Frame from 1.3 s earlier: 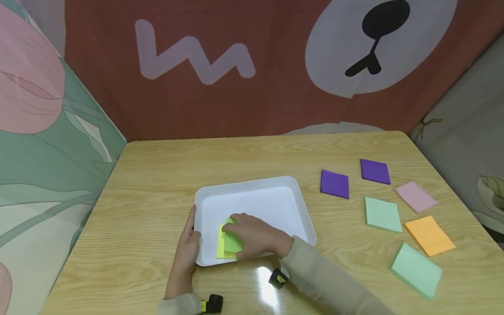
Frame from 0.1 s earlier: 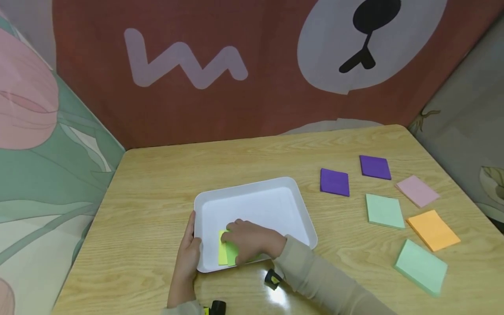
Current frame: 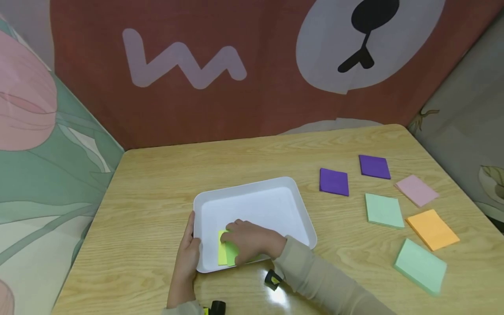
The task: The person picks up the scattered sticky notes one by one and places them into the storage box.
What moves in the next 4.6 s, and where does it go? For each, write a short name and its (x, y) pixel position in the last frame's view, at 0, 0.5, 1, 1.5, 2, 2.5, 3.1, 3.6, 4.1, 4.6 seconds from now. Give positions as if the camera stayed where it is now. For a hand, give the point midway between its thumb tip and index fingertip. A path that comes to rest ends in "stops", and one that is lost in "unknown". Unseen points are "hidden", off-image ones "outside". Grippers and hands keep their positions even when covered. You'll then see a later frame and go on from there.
right hand: (232, 254) (233, 250) (246, 239) (259, 230) (273, 222) (288, 216) (300, 212) (312, 209) (321, 208) (331, 207)

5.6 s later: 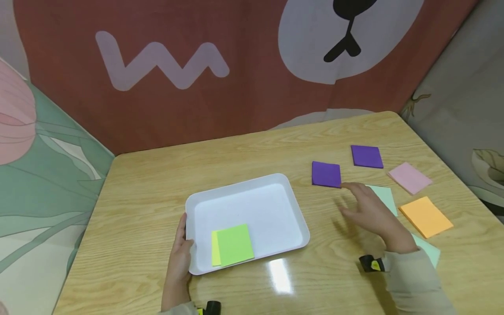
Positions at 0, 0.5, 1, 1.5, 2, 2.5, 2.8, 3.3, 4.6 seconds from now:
mint green square sticky note pad: (380, 199) (380, 199) (380, 199) (380, 199) (380, 199) (380, 199) (380, 199) (376, 198) (369, 200)
right hand: (343, 197) (354, 195) (362, 197) (369, 196) (371, 200) (372, 202) (371, 202) (367, 200) (363, 199)

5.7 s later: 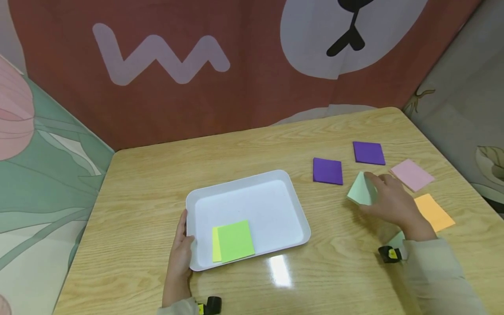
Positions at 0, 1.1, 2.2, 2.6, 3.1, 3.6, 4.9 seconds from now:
mint green square sticky note pad: (368, 193) (352, 192) (332, 193) (327, 193) (319, 195) (313, 198) (298, 202)
right hand: (366, 190) (352, 189) (331, 191) (325, 191) (318, 193) (313, 197) (297, 203)

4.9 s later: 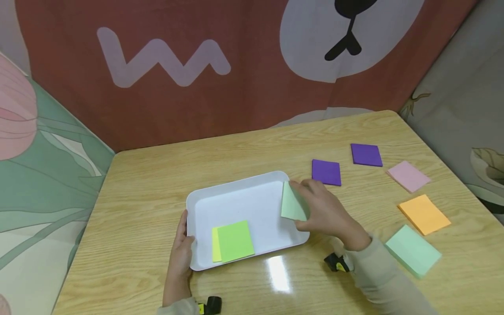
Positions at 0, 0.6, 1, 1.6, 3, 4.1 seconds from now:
mint green square sticky note pad: (298, 202) (292, 205) (286, 207) (276, 212) (255, 230) (245, 236)
right hand: (296, 202) (289, 205) (284, 208) (274, 213) (252, 231) (242, 237)

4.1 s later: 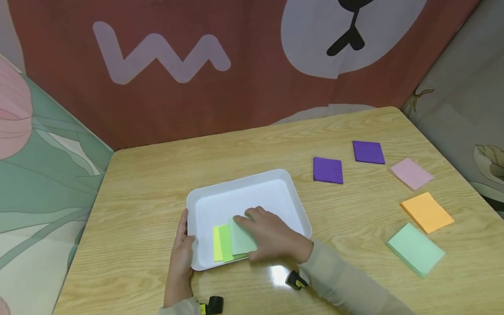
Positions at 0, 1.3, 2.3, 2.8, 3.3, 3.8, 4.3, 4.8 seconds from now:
mint green square sticky note pad: (247, 235) (238, 242) stops
right hand: (244, 237) (237, 242) (266, 214) (282, 204) (296, 198) (306, 192) (315, 189) (318, 187)

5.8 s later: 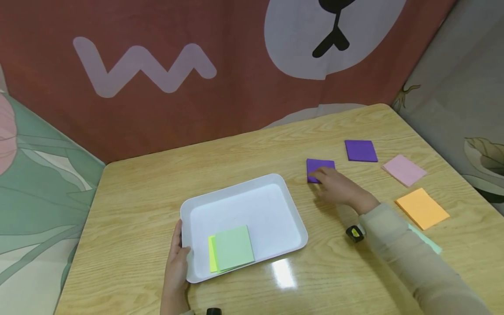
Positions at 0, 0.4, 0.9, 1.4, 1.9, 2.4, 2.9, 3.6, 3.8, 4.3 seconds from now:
right hand: (315, 185) (315, 184) (317, 181) (318, 179) (320, 177) stops

